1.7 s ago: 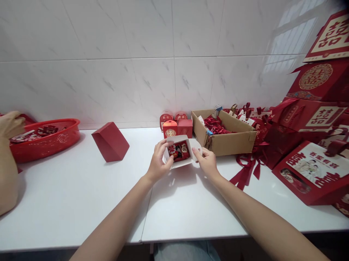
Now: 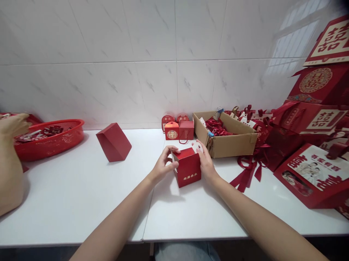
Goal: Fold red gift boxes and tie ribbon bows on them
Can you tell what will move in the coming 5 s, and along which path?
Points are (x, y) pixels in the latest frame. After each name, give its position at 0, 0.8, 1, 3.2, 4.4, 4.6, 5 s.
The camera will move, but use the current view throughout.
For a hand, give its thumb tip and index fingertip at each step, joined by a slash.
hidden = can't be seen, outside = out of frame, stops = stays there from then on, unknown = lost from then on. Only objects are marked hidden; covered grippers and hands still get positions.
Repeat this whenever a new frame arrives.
small red gift box with gold lettering: (187, 167) (185, 166) (182, 159) (182, 153) (187, 155) stops
dark red satin ribbon: (246, 173) (246, 173) (246, 173) (243, 130) (200, 185) stops
left hand: (178, 162)/(177, 152) (182, 170)/(181, 150) (179, 162)/(177, 150) (178, 155)/(170, 141) (187, 165)/(178, 141) (189, 167)/(181, 143) (190, 167)/(181, 144)
right hand: (198, 149)/(196, 140) (188, 159)/(185, 154) (188, 157)/(189, 148) (262, 87)/(262, 72) (203, 149)/(204, 150) (200, 151)/(201, 152) (199, 151)/(202, 151)

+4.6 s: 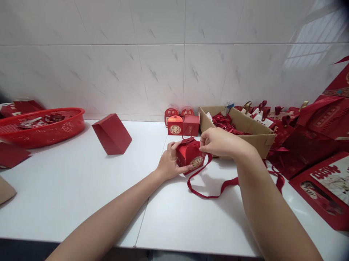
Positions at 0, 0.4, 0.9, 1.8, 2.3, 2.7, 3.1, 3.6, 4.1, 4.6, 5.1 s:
small red gift box with gold lettering: (190, 155) (191, 155) (192, 158) (194, 159) (193, 158) (192, 160) (192, 159) (193, 159) (193, 160) (196, 162) (197, 163)
dark red satin ribbon: (204, 196) (203, 196) (203, 197) (205, 196) (204, 196) (200, 154) (206, 154) (208, 156) (208, 156) (210, 161) (212, 162)
left hand: (192, 167)/(184, 140) (193, 167)/(184, 141) (193, 169)/(186, 141) (193, 172)/(186, 143) (193, 172)/(186, 144) (194, 173)/(187, 148) (194, 174)/(182, 140) (195, 175)/(183, 140) (197, 177)/(186, 141) (198, 181)/(190, 144) (198, 181)/(191, 145)
right hand: (206, 151)/(207, 153) (205, 151)/(209, 153) (204, 150)/(209, 151) (205, 151)/(204, 147) (205, 152)/(198, 154) (218, 119)/(211, 111) (223, 104)/(228, 100) (192, 136)/(194, 135) (188, 136)/(193, 132) (189, 138)/(187, 133) (190, 140)/(189, 138)

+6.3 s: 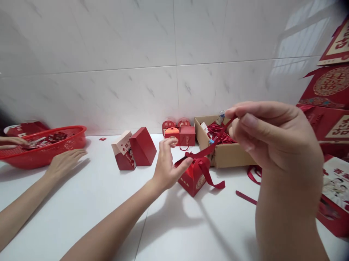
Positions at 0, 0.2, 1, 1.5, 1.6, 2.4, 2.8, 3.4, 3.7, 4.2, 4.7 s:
small red gift box with gold lettering: (194, 175) (179, 168) (179, 168) (179, 168) (179, 168) (178, 193) (184, 216) (186, 199) (183, 197) (188, 192) (186, 196)
dark red satin ribbon: (204, 159) (207, 164) (167, 153) (161, 150) (162, 149) (153, 157) (154, 169) (164, 150) (161, 146) (166, 145) (168, 142)
left hand: (190, 158)/(179, 142) (210, 143)/(208, 151) (138, 136)/(137, 135) (117, 115)/(120, 119) (118, 117)/(119, 120) (117, 105)/(119, 116) (126, 111)/(125, 117) (151, 117)/(155, 118) (149, 113)/(151, 103) (161, 121)/(159, 99) (166, 123)/(161, 107)
right hand: (238, 117)/(235, 113) (221, 132)/(211, 119) (199, 171)/(197, 162) (200, 161)/(209, 162) (200, 152)/(213, 158) (219, 113)/(219, 121) (230, 115)/(216, 121) (202, 123)/(200, 111) (203, 123)/(202, 104) (205, 122)/(206, 96) (209, 115)/(209, 100)

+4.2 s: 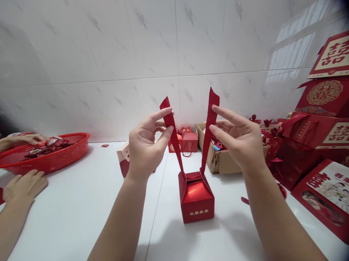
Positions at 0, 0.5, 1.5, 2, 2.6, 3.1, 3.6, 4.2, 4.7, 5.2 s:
dark red satin ribbon: (177, 151) (180, 148) (190, 147) (198, 146) (191, 145) (195, 145) (195, 180) (195, 187) (196, 186) (196, 183)
left hand: (173, 129)/(171, 110) (177, 131)/(174, 117) (198, 139)/(188, 119) (193, 138)/(193, 138) (184, 133)/(183, 125) (193, 138)/(186, 125) (135, 178)/(134, 169) (161, 195)/(160, 186) (191, 187)/(189, 173) (179, 171)/(176, 188)
right hand: (213, 129)/(213, 107) (216, 123)/(216, 110) (198, 134)/(198, 115) (199, 132)/(188, 133) (201, 141)/(193, 142) (206, 135)/(198, 133) (256, 171)/(256, 180) (237, 191)/(234, 178) (202, 201)/(194, 175) (208, 179)/(216, 193)

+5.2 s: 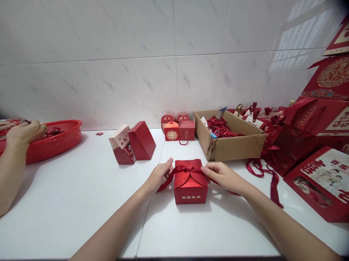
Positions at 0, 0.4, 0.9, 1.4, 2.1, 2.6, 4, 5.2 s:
dark red satin ribbon: (190, 170) (191, 172) (188, 172) (206, 171) (210, 165) (205, 169) (202, 169) (205, 165)
left hand: (173, 159)/(170, 175) (176, 167)/(159, 175) (172, 168)/(157, 172) (185, 177)/(166, 180) (213, 155)/(208, 163) (200, 156)/(205, 158) (191, 166)/(186, 182) (198, 165)/(195, 161)
right hand: (202, 167)/(210, 180) (204, 168)/(216, 179) (205, 176)/(207, 181) (214, 168)/(212, 175) (213, 162)/(207, 158) (204, 165)/(200, 170) (205, 166)/(202, 171) (203, 168)/(203, 164)

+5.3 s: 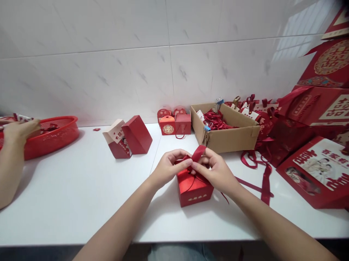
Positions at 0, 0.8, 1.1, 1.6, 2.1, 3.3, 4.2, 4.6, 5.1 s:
small red gift box with gold lettering: (195, 186) (194, 189) (194, 189) (191, 189) (186, 187) (187, 189) (187, 187) stops
dark red satin ribbon: (195, 159) (193, 167) (191, 169) (187, 168) (189, 165) (189, 176) stops
left hand: (192, 160)/(190, 158) (194, 169)/(191, 167) (191, 171)/(193, 167) (186, 165)/(189, 165) (187, 172)/(188, 170) (181, 166)/(188, 167) (180, 171)/(182, 172) (185, 171)/(185, 174) (185, 166)/(182, 171)
right hand: (192, 162)/(193, 160) (194, 167)/(194, 164) (194, 172)/(192, 171) (190, 168)/(192, 179) (188, 168)/(186, 175) (193, 169)/(189, 162) (194, 166)/(193, 166) (194, 166)/(192, 166) (197, 166)/(185, 169)

